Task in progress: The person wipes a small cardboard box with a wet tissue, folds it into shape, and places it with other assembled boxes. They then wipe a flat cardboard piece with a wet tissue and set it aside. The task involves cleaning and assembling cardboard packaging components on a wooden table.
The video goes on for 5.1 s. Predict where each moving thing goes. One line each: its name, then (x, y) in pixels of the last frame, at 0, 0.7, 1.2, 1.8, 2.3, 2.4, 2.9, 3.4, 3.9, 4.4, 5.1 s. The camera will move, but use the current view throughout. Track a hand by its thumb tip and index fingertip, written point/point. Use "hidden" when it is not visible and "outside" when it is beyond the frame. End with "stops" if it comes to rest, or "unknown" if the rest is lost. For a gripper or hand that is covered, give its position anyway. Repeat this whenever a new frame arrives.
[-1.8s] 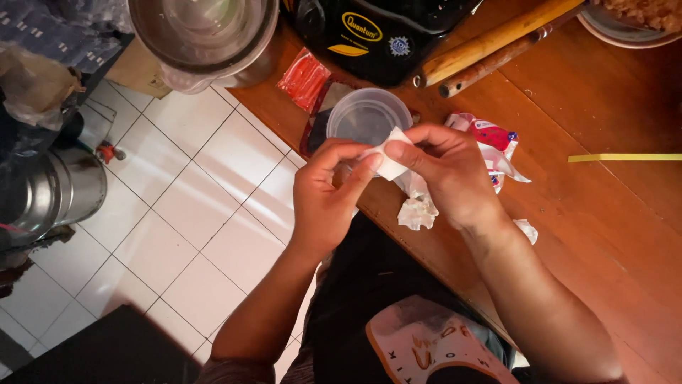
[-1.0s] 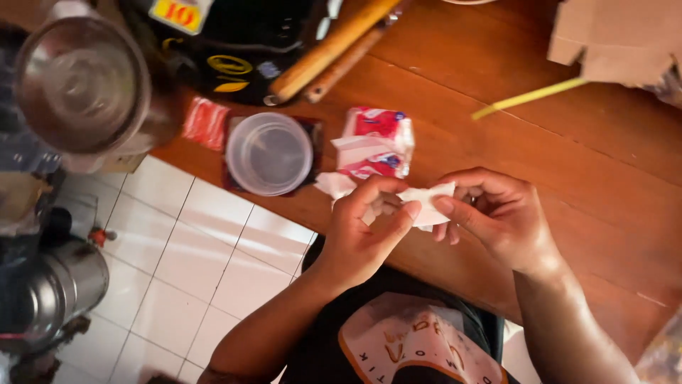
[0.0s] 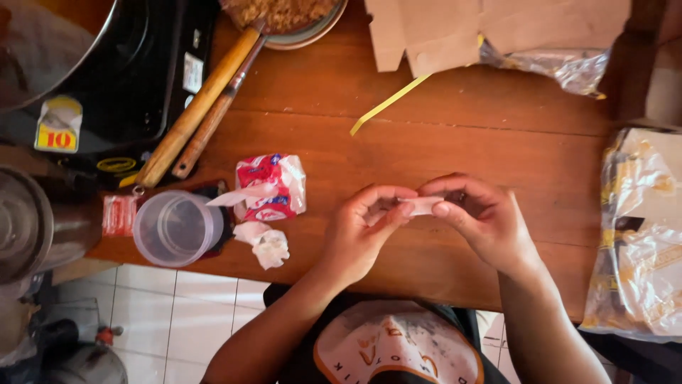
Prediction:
folded white wet tissue: (422, 206) (509, 161) (561, 182) (522, 190) (498, 197) (551, 176) (533, 160) (528, 153) (471, 185) (455, 173) (458, 175)
flat brown cardboard box blank: (437, 34) outside (494, 212) (490, 212) (491, 213) (485, 213) (488, 213) (487, 215) (492, 209) stops
left hand: (412, 206)/(414, 194) (406, 46)/(395, 51) (423, 257)/(401, 263) (430, 260)/(424, 214) (430, 260)/(424, 214) (428, 260)/(423, 214) stops
right hand: (427, 206)/(424, 190) (511, 168)/(517, 161) (544, 169)/(550, 165) (518, 202)/(516, 199) (492, 206)/(496, 211) (547, 189)/(549, 190) (539, 182)/(529, 176) (556, 177)/(534, 169) (469, 194)/(470, 197) (453, 185)/(454, 189) (453, 190)/(450, 188)

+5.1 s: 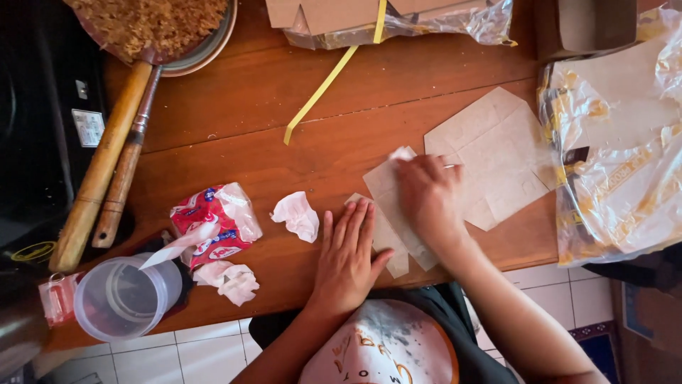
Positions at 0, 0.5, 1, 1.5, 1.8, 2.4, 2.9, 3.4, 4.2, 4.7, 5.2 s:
folded white wet tissue: (402, 156) (390, 167) (404, 182) (383, 193) (387, 207) (396, 237) (398, 252) (437, 218) (422, 257) (416, 233) (440, 165)
flat brown cardboard box blank: (448, 181) (445, 178) (444, 179) (442, 180) (443, 181) (445, 183) (446, 182) (445, 180) (451, 186) (435, 176) (416, 167)
left hand: (394, 249)/(373, 207) (394, 251)/(373, 208) (396, 250)/(355, 209) (388, 251)/(352, 205) (396, 251)/(363, 206) (396, 262)/(366, 206) (388, 245)/(364, 205) (380, 243)/(364, 206) (383, 244)/(367, 207) (366, 236)/(347, 201) (353, 231)/(328, 199)
right hand: (401, 171)/(398, 171) (397, 187)/(393, 175) (406, 197)/(403, 194) (398, 207)/(400, 207) (406, 214)/(407, 212) (401, 245)/(400, 242) (402, 260)/(404, 258) (436, 231)/(439, 227) (419, 266)/(424, 268) (415, 242)/(416, 240) (436, 174)/(443, 177)

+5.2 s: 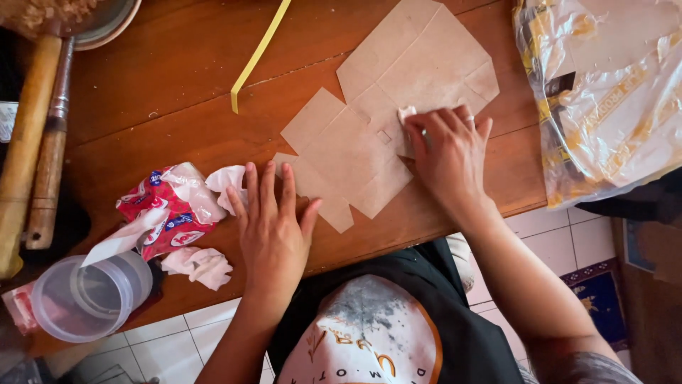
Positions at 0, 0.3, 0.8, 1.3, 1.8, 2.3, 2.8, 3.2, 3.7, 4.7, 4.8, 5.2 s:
folded white wet tissue: (407, 114) (407, 97) (376, 99) (424, 110) (422, 133) (487, 80) (470, 85) (434, 93) (438, 41) (352, 73) (356, 52) (336, 82)
left hand: (321, 200)/(289, 168) (334, 204)/(289, 166) (335, 204)/(290, 167) (335, 207)/(290, 161) (390, 173)/(399, 145) (388, 176)/(396, 147) (390, 175)/(397, 149) (394, 174)/(396, 148) (398, 169)/(393, 151) (395, 175)/(393, 148) stops
right hand: (405, 125)/(412, 128) (408, 104)/(412, 112) (378, 122)/(381, 123) (425, 117)/(428, 118) (426, 144)/(431, 147) (486, 91)/(490, 91) (470, 99)/(473, 99) (434, 101)/(437, 106) (440, 54)/(447, 53) (356, 79)/(361, 84) (360, 62)/(367, 62) (339, 93)/(343, 92)

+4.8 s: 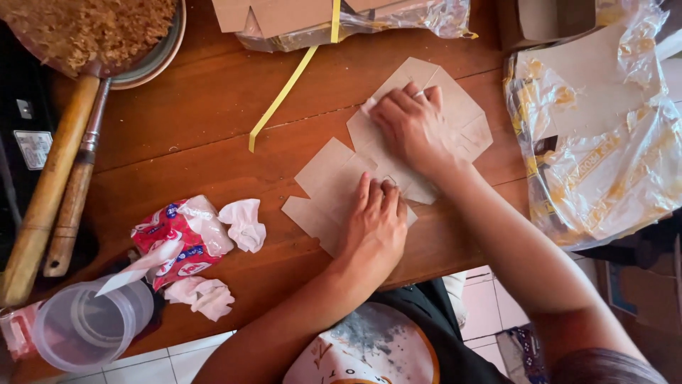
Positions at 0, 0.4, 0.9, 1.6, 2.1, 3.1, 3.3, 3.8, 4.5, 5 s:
folded white wet tissue: (369, 107) (351, 133) (411, 69) (481, 79) (452, 107) (464, 104) (444, 114) (441, 121) (439, 79) (415, 90)
right hand: (372, 115)/(379, 115) (354, 142)/(357, 141) (417, 73)/(418, 66) (484, 88)/(478, 77) (449, 119)/(458, 103) (466, 108)/(476, 95) (446, 116)/(454, 105) (440, 130)/(444, 118) (439, 81)/(440, 84) (414, 92)/(414, 98)

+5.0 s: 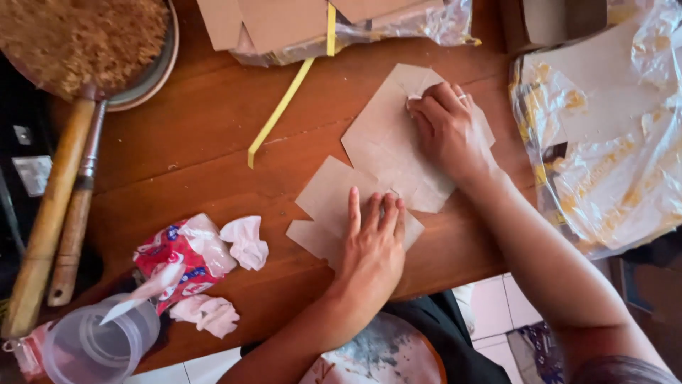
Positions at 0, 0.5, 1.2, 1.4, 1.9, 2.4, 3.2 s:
folded white wet tissue: (413, 102) (418, 87) (388, 87) (374, 66) (399, 70) (413, 93) (459, 113)
left hand: (394, 236)/(401, 200) (393, 232)/(400, 198) (399, 233)/(401, 200) (396, 234)/(400, 198) (395, 231)/(400, 200) (414, 233)/(403, 201) (414, 227)/(403, 206)
right hand: (413, 104)/(412, 110) (421, 89)/(416, 84) (393, 86)/(386, 85) (376, 67)/(373, 61) (400, 72)/(397, 65) (414, 102)/(415, 97) (462, 117)/(460, 113)

